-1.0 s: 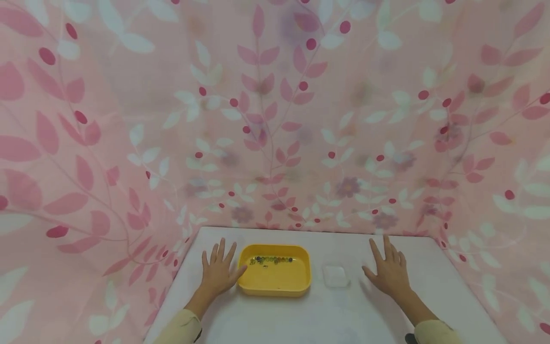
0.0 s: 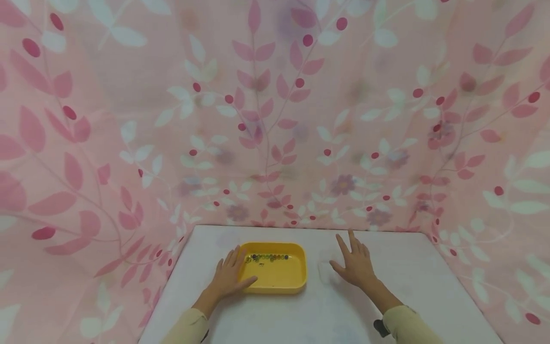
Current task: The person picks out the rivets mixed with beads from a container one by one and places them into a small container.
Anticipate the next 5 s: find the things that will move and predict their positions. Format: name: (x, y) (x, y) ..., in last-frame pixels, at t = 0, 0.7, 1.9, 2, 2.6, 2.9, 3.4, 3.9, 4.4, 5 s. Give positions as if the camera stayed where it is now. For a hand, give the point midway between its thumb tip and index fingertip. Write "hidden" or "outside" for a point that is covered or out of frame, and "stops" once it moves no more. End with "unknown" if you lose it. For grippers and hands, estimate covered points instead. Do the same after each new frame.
right hand: (333, 251) (308, 248) (282, 252) unknown

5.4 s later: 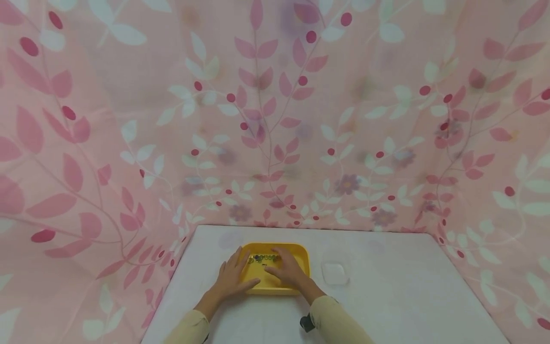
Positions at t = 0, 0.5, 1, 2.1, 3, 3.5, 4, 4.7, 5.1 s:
right hand: (266, 260) (264, 266) (262, 267) (262, 269) (263, 273) (265, 272) (260, 270) (262, 262) (268, 261)

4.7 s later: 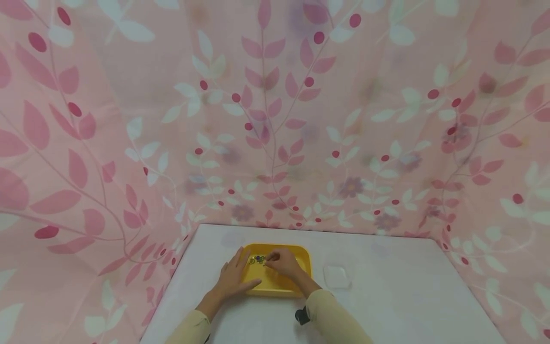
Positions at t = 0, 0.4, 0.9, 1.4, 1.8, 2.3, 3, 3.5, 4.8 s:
small metal rivet: (265, 264) (272, 261) (282, 261) (291, 259) (300, 259) (312, 260) (331, 261) stops
right hand: (264, 263) (270, 263) (279, 262) (290, 261) (297, 260) (311, 260) (330, 262) stops

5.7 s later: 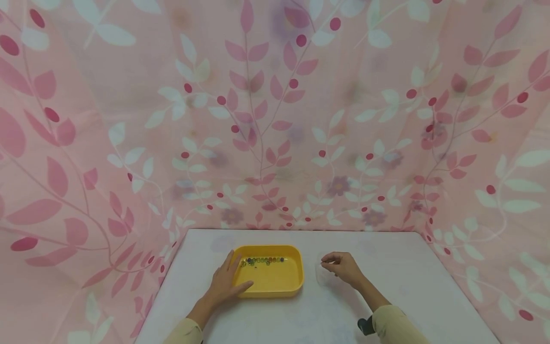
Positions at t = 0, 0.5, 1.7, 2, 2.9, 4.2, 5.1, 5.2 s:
right hand: (321, 265) (321, 265) (330, 262) (330, 262) (329, 262) (327, 249) (306, 252) (304, 252)

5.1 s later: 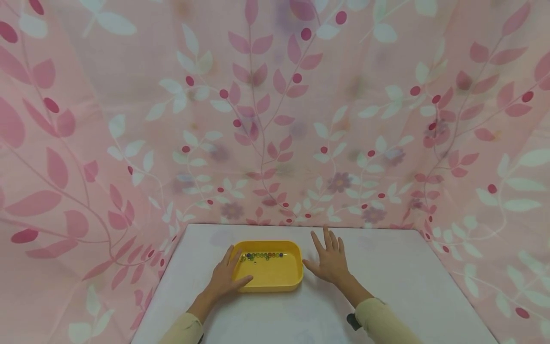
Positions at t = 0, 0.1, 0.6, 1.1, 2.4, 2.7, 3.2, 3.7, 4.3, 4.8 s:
right hand: (307, 248) (304, 248) (294, 248) (282, 249) (276, 257) (277, 258) (276, 258) (267, 260) (256, 261) (251, 263)

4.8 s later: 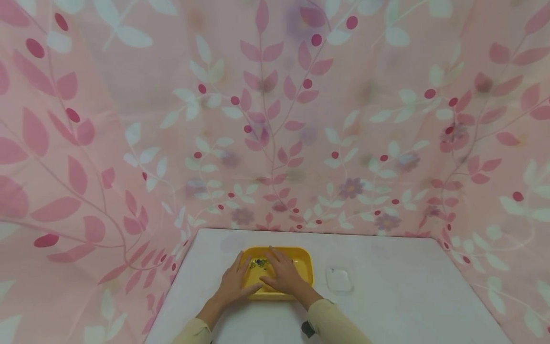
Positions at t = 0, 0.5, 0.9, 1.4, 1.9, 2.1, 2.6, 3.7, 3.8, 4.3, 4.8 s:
small metal rivet: (264, 269) (264, 269) (264, 271) (264, 274) (264, 274) (264, 275) (264, 275) (263, 272) (264, 272) (270, 273) (277, 271)
right hand: (260, 266) (258, 266) (258, 269) (259, 275) (261, 276) (262, 277) (262, 279) (261, 275) (261, 275) (268, 276) (274, 274)

